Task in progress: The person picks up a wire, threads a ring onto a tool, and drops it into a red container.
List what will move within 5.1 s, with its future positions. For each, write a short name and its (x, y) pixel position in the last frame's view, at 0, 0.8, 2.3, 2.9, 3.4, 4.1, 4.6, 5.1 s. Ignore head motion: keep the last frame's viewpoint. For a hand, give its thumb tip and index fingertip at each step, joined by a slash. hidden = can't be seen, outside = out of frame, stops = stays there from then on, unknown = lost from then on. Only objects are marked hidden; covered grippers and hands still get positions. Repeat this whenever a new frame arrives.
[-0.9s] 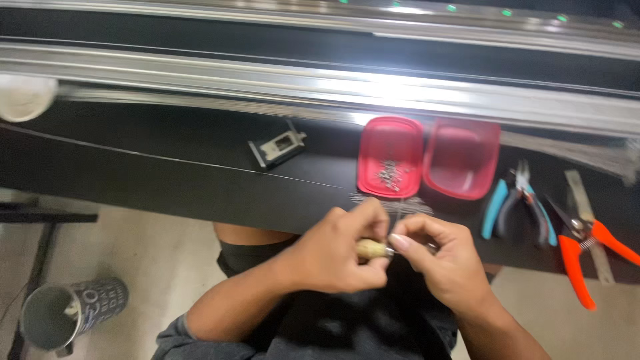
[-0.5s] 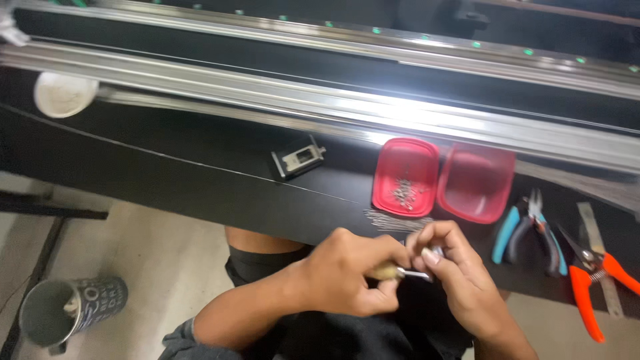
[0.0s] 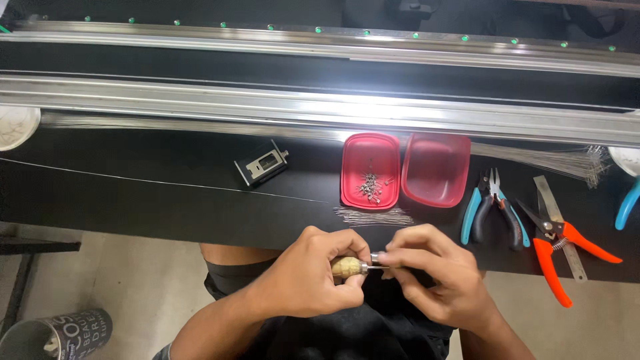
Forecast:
wooden-handled tool with thin metal rod: (349, 267) (359, 269) (358, 262) (336, 203) (346, 244) (356, 261) (355, 269) (349, 267)
wooden-handled winding tool with metal cap: (382, 257) (392, 263) (411, 255) hidden hidden (415, 255) (407, 240) (400, 252)
left hand: (354, 282)/(364, 268) (361, 278)/(376, 258) (361, 267)/(362, 252) (347, 208)/(363, 167) (358, 256)/(353, 238) (366, 276)/(362, 255) (362, 279)/(369, 262) (358, 281)/(362, 270)
right hand: (396, 265)/(381, 257) (405, 252)/(409, 278) (410, 264)/(409, 255) (391, 219)/(392, 213) (402, 213)/(398, 215) (380, 249)/(380, 255) (396, 247)/(391, 238) (394, 272)/(377, 266)

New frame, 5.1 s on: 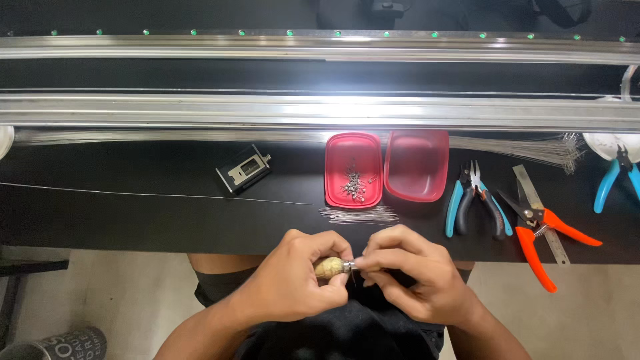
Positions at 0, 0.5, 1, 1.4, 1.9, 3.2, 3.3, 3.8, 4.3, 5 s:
wooden-handled winding tool with metal cap: (381, 249) (375, 262) (372, 261) (374, 258) (404, 237) (394, 248) (393, 250) (380, 238) (373, 264) (373, 261)
short thin wire piece: hidden hidden hidden hidden hidden (361, 233) (363, 234) (358, 256) (352, 282) (361, 277)
left hand: (341, 280)/(344, 270) (346, 278)/(357, 264) (345, 280)/(357, 259) (344, 276)/(355, 265) (336, 268)/(337, 247) (346, 274)/(342, 253) (346, 275)/(341, 256) (338, 277)/(347, 258) (341, 276)/(344, 269) (344, 277)/(356, 265)
right hand: (374, 269)/(357, 264) (375, 273)/(371, 246) (383, 253)/(384, 267) (379, 263)/(367, 242) (399, 247)/(403, 233) (360, 245)/(360, 250) (358, 247)/(360, 251) (373, 243)/(367, 229) (373, 264)/(356, 258) (383, 257)/(369, 256)

